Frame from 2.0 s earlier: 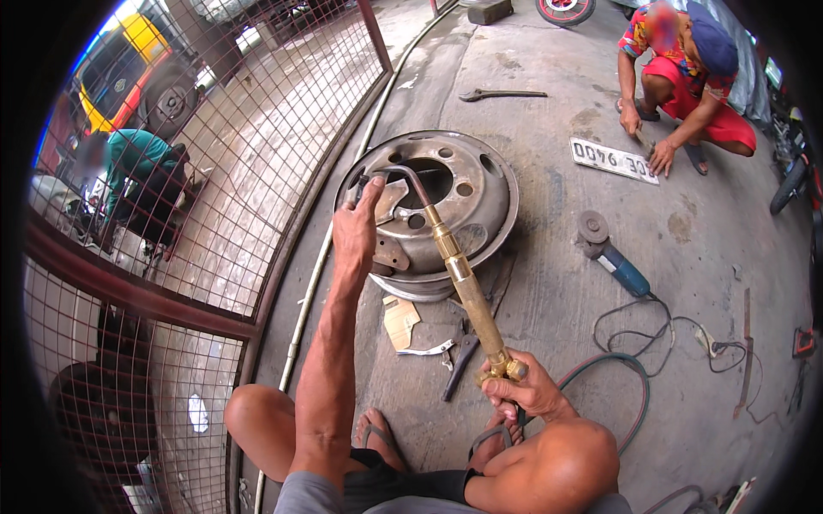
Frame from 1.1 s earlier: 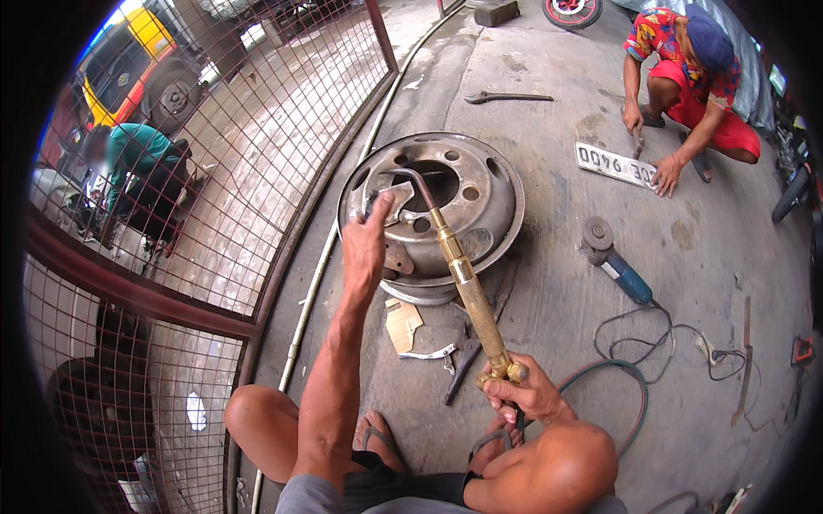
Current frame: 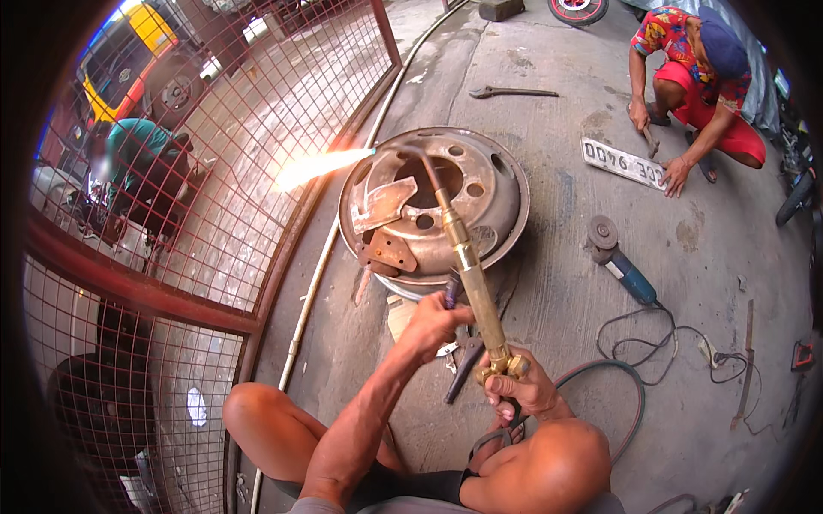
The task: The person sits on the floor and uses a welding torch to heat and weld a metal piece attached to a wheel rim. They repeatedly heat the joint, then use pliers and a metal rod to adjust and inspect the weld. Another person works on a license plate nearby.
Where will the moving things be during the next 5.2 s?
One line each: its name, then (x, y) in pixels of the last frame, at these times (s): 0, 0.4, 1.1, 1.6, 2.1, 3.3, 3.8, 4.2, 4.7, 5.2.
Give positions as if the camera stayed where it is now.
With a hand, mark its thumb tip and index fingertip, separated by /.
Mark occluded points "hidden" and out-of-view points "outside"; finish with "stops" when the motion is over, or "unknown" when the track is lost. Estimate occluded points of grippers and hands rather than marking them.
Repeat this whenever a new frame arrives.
brass gas torch: (473, 283) (469, 305) (460, 346) stops
black lighter: (451, 293) (410, 312) (424, 319) stops
left hand: (468, 306)/(457, 308) (436, 296)/(451, 316) (454, 316)/(453, 340) (452, 318)/(451, 341) stops
right hand: (484, 382)/(478, 370) (487, 394)/(481, 384) (496, 389)/(486, 385) (487, 390)/(484, 390) stops

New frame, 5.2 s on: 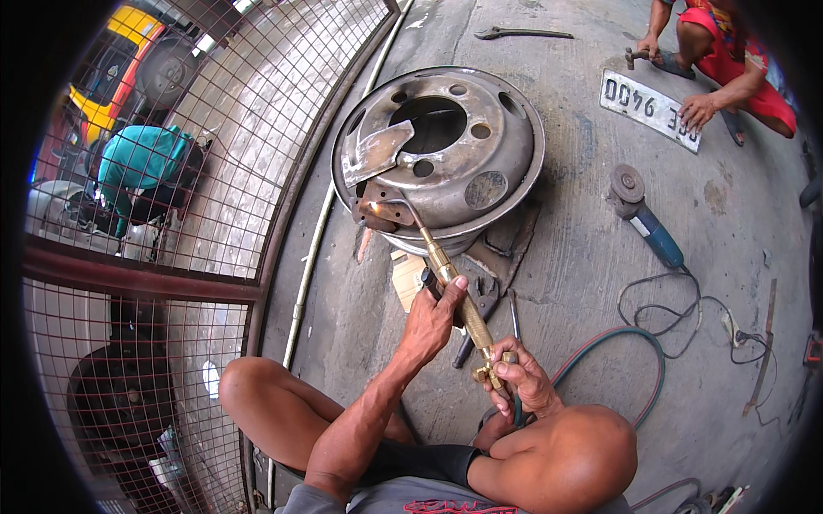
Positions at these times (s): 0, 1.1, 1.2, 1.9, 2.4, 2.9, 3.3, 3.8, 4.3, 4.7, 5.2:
brass gas torch: (469, 310) (468, 311) (468, 310) (467, 310) (467, 310) (469, 311) (468, 310) (470, 310) (469, 310) (470, 309) (490, 304)
black lighter: (431, 280) (430, 280) (430, 280) (429, 280) (429, 280) (430, 281) (430, 281) (432, 280) (431, 281) (433, 280) (446, 293)
left hand: (463, 277)/(458, 306) (463, 277)/(456, 306) (463, 277)/(456, 306) (462, 277)/(457, 306) (463, 276)/(460, 305) (463, 275)/(459, 305) (464, 277)/(458, 306) (464, 278)/(457, 307) (464, 277)/(458, 306) (465, 278)/(458, 306) (477, 285)/(478, 304)
right hand: (497, 367)/(494, 356) (499, 366)/(495, 358) (498, 366)/(494, 357) (499, 366)/(493, 356) (503, 368)/(493, 354) (501, 366)/(495, 355) (499, 366)/(495, 357) (499, 366)/(495, 357) (503, 367)/(495, 355) (504, 368)/(496, 354) (532, 369)/(524, 345)

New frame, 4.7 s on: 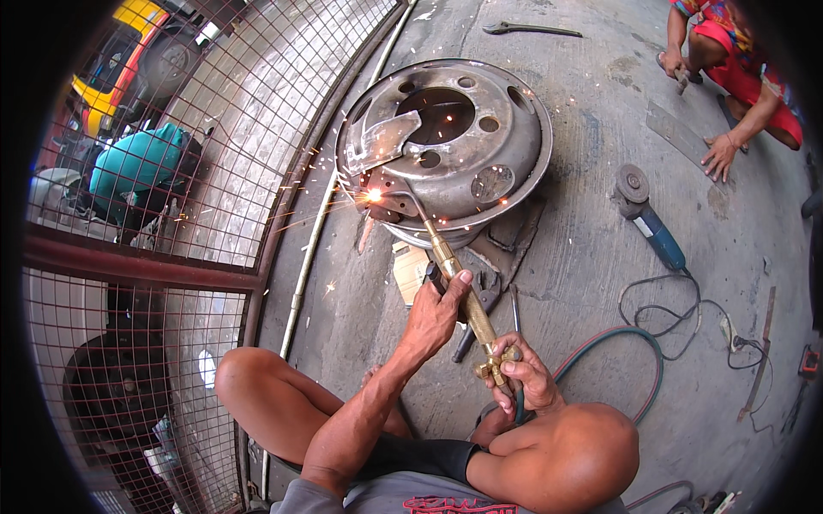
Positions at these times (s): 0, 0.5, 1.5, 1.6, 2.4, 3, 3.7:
brass gas torch: (472, 305) (493, 300) (581, 304) (576, 307) (550, 320) stops
black lighter: (435, 274) (448, 288) (539, 356) (545, 372) (444, 490) outside outside
bent steel rod tool: (517, 307) (517, 307) hidden hidden (430, 212) (412, 229) (418, 221)
left hand: (467, 273)/(459, 300) (480, 280)/(480, 299) (499, 330)/(480, 296) (507, 358)/(489, 332) (435, 431)/(409, 403) (460, 472)/(431, 439) (492, 487)/(466, 460)
right hand: (505, 365)/(496, 350) (533, 367)/(525, 342) (576, 367)/(565, 351) (573, 367)/(563, 350) (446, 237)/(441, 249) (423, 258)/(429, 262) (427, 249)/(431, 258)

